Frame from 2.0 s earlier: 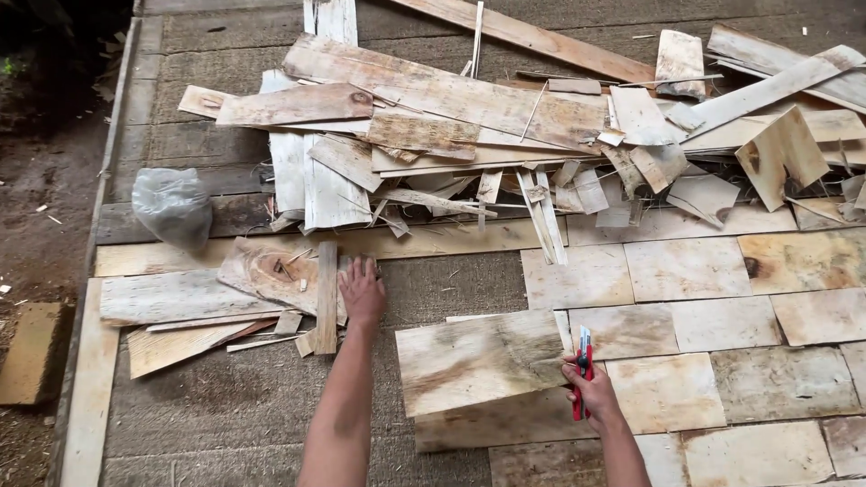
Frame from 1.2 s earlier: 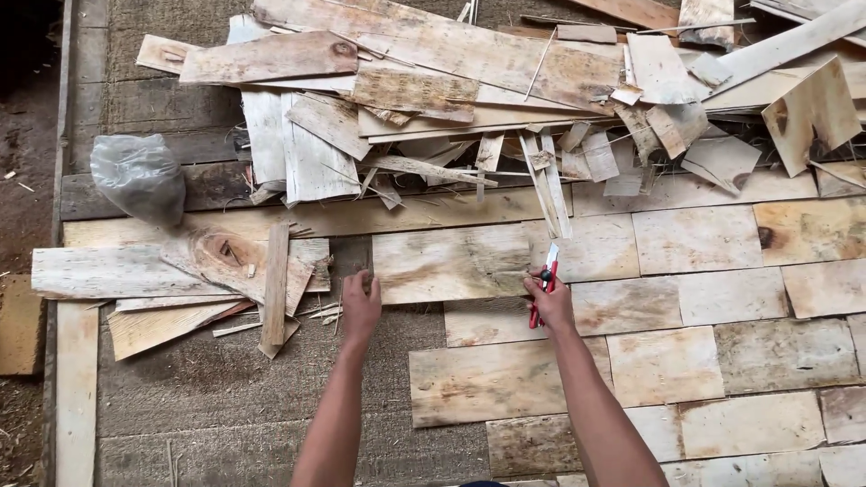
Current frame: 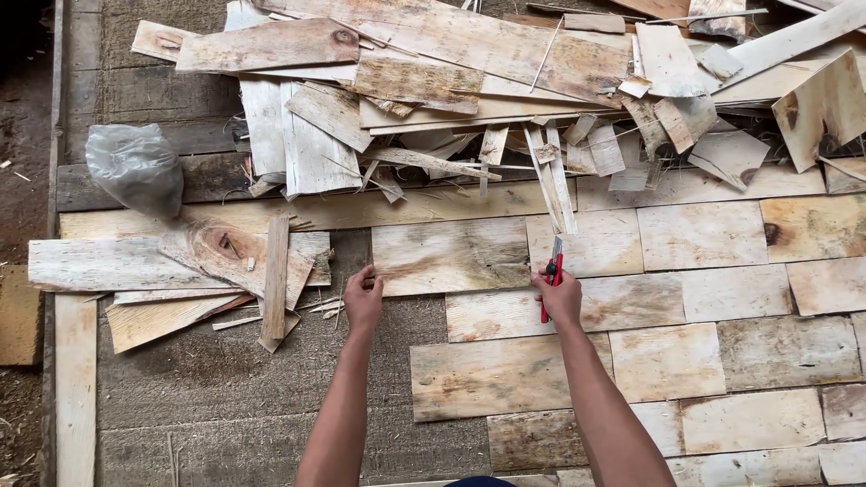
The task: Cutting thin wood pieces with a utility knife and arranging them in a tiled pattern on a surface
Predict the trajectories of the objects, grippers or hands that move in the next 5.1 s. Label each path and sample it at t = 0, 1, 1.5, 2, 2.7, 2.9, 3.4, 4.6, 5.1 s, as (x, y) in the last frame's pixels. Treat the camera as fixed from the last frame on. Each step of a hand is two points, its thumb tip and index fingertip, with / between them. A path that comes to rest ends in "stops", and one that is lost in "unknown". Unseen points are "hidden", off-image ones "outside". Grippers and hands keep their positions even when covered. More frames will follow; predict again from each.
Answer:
red utility knife: (552, 279) (549, 347) (539, 392) (515, 435) (478, 456) (450, 458) (393, 432) (398, 415) (400, 413)
rectangular wood veneer sheet with dark stains: (451, 257) (434, 345) (437, 435) (432, 450) (385, 455) (356, 459) (331, 426) (344, 403) (348, 406)
left hand: (383, 281)/(373, 268) (363, 388)/(355, 376) (394, 434)/(393, 425) (386, 457)/(391, 448) (344, 468)/(349, 458) (338, 477)/(336, 464) (324, 473)/(317, 461) (314, 420)/(311, 403) (322, 426)/(315, 406)
right hand: (533, 277)/(539, 272) (525, 335)/(534, 335) (509, 385)/(522, 380) (483, 435)/(491, 419) (440, 461)/(456, 445) (411, 469)/(432, 453) (369, 434)/(379, 424) (379, 418)/(386, 405) (380, 420)/(388, 403)

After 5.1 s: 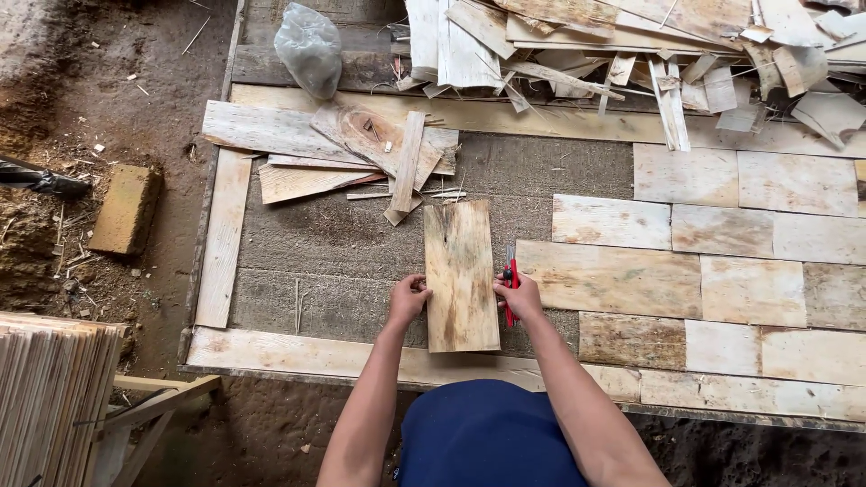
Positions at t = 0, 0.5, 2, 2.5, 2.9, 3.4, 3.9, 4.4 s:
red utility knife: (510, 284) (565, 257) (506, 265) (502, 270) (503, 264) (496, 270) (519, 270) (507, 250)
rectangular wood veneer sheet with dark stains: (460, 276) (519, 248) (458, 261) (453, 263) (455, 262) (454, 264) (474, 254) (457, 253)
left hand: (433, 293)/(426, 277) (445, 285)/(448, 271) (403, 292)/(395, 269) (449, 301)/(439, 275) (451, 290)/(443, 265) (448, 262)/(438, 241) (443, 255)/(435, 239) (468, 261)/(470, 223)
right hand: (493, 287)/(498, 277) (548, 253)/(554, 252) (485, 265)/(489, 261) (484, 276)/(489, 271) (489, 272)/(493, 269) (480, 278)/(489, 273) (500, 267)/(506, 264) (494, 250)/(494, 256)

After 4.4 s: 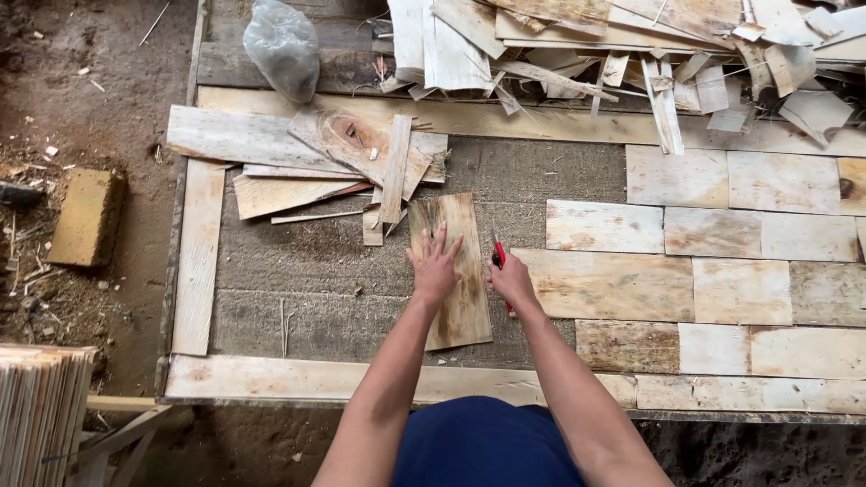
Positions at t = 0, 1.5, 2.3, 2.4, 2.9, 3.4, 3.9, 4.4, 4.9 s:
red utility knife: (501, 265) (476, 206) (474, 208) (475, 207) (476, 214) (477, 221) (479, 231) (481, 244) (483, 252)
right hand: (487, 266)/(488, 271) (464, 209)/(473, 219) (463, 215)/(468, 227) (464, 214)/(468, 228) (466, 221)/(472, 230) (469, 226)/(471, 238) (466, 242)/(472, 251) (468, 250)/(474, 257) (468, 259)/(473, 266)

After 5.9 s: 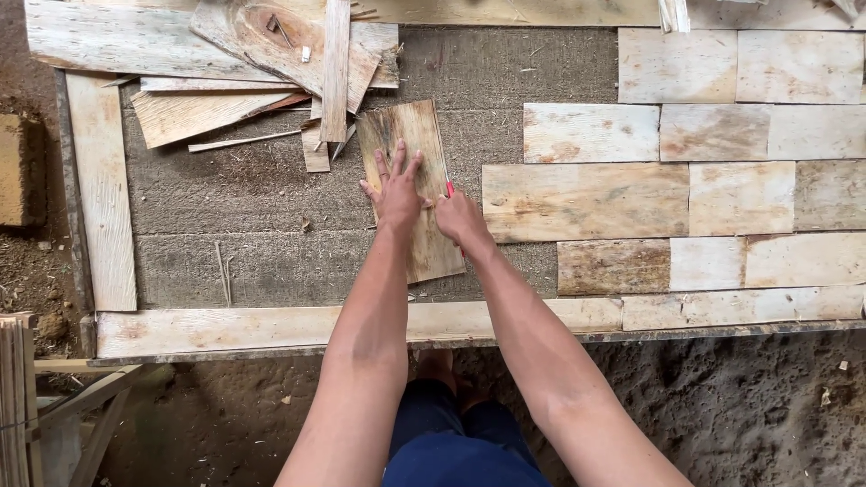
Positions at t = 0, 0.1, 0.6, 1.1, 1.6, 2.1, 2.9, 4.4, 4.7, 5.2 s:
red utility knife: (451, 196) (452, 196) (452, 197) (453, 208) (454, 216) (457, 223) (461, 238) (467, 273) (467, 281) (474, 303)
long thin wood sliver: hidden hidden hidden hidden hidden hidden hidden hidden (450, 185) (479, 211)
left hand: (429, 206)/(421, 155) (429, 205)/(420, 155) (431, 222)/(433, 185) (431, 220)/(431, 183) (434, 217)/(431, 181) (440, 227)/(437, 194) (437, 247)/(440, 208) (446, 258)/(445, 220) stops
right hand: (433, 204)/(442, 216) (434, 204)/(440, 218) (434, 206)/(441, 219) (436, 217)/(442, 229) (437, 227)/(445, 237) (443, 227)/(452, 235) (443, 241)/(451, 249) (453, 280)/(458, 287) (457, 287)/(461, 292) (464, 307)/(470, 312)

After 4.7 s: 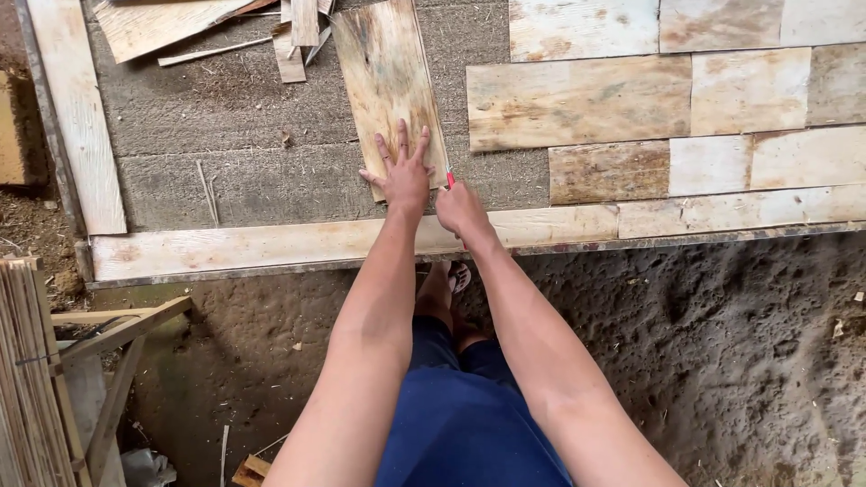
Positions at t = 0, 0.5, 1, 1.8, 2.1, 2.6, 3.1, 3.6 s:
red utility knife: (451, 187) (458, 208) (465, 181) (472, 158) (479, 148) (447, 119) (490, 95) (502, 130)
rectangular wood veneer sheet with dark stains: (390, 97) (390, 97) (390, 97) (392, 100) (396, 105) (342, 92) (372, 45) (438, 29)
long thin wood sliver: (429, 88) (457, 105) (464, 77) (462, 25) outside outside (193, 229) (193, 229)
left hand: (432, 169)/(427, 128) (434, 170)/(429, 128) (434, 167)/(424, 127) (420, 173)/(361, 131) (406, 167)/(353, 132) (309, 145)/(299, 126) (330, 99)/(319, 69) (408, 90)/(392, 87)
right hand: (439, 191)/(446, 202) (446, 209)/(455, 220) (455, 191)/(461, 197) (456, 169)/(460, 181) (465, 154)/(466, 163) (429, 128)/(434, 133) (474, 64)/(470, 84) (470, 131)/(483, 136)

